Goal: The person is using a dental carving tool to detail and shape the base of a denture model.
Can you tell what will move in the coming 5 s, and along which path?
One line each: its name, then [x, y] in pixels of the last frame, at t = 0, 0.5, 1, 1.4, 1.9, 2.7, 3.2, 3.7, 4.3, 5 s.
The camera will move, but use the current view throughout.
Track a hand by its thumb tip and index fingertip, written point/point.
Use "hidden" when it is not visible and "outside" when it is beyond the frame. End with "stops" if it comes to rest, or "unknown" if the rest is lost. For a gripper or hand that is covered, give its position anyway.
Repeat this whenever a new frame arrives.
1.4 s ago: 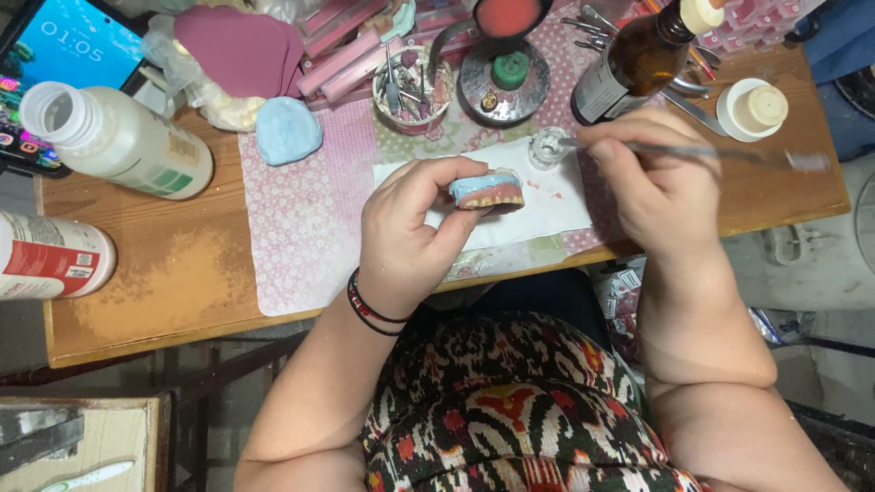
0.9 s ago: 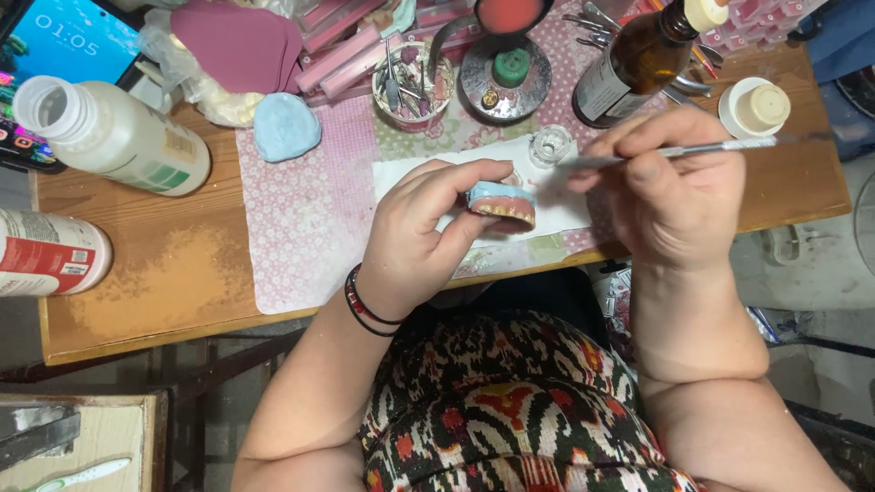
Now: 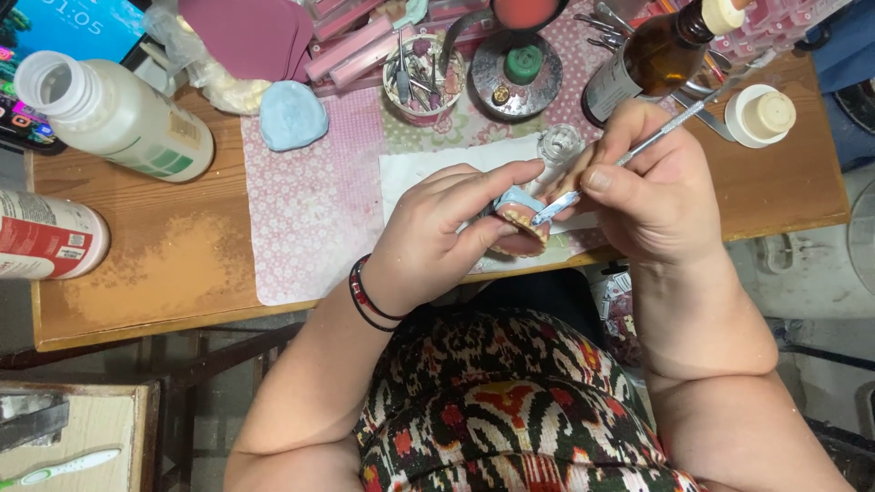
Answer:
denture model on blue base: [520, 220] [520, 223] [516, 221] [517, 222] [499, 209] [494, 210] [484, 200] [485, 188] [506, 174] [509, 175]
metal dental carving tool: [654, 138] [680, 135] [679, 137] [672, 141] [697, 191] [623, 246] [610, 245] [614, 245] [628, 227] [626, 226]
left hand: [504, 214]/[533, 169] [501, 212]/[535, 168] [498, 209]/[529, 170] [503, 210]/[533, 172] [493, 201]/[481, 194] [497, 212]/[455, 198] [478, 193]/[444, 204] [480, 197]/[441, 182] [513, 218]/[494, 129] [509, 216]/[483, 123]
right hand: [588, 175]/[600, 162] [606, 170]/[618, 154] [580, 178]/[612, 166] [592, 181]/[609, 164] [674, 162]/[651, 136] [559, 228]/[587, 221] [549, 221]/[565, 210] [550, 196]/[584, 186] [567, 180]/[609, 174] [569, 180]/[610, 175]

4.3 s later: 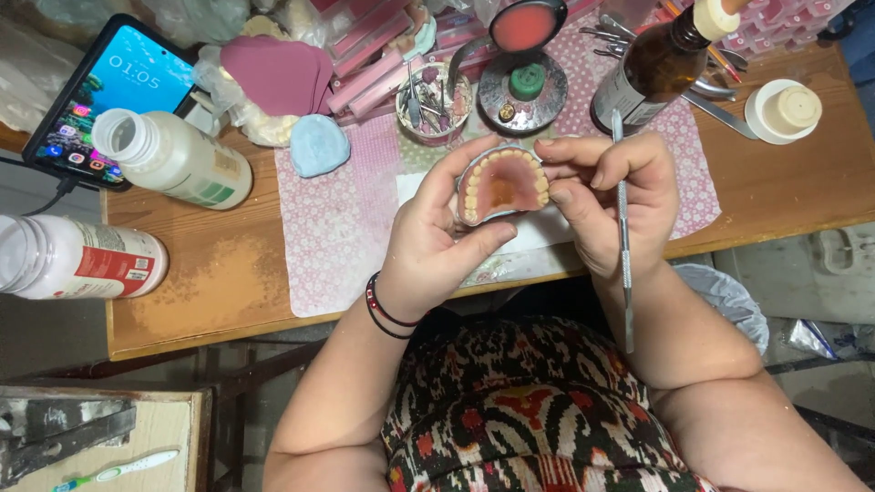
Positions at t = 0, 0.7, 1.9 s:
metal dental carving tool: [623, 230] [621, 229] [646, 221]
left hand: [511, 226]/[488, 143] [509, 224]/[479, 138] [495, 243]/[479, 153]
right hand: [560, 187]/[602, 179] [562, 187]/[603, 180] [616, 177]/[636, 166]

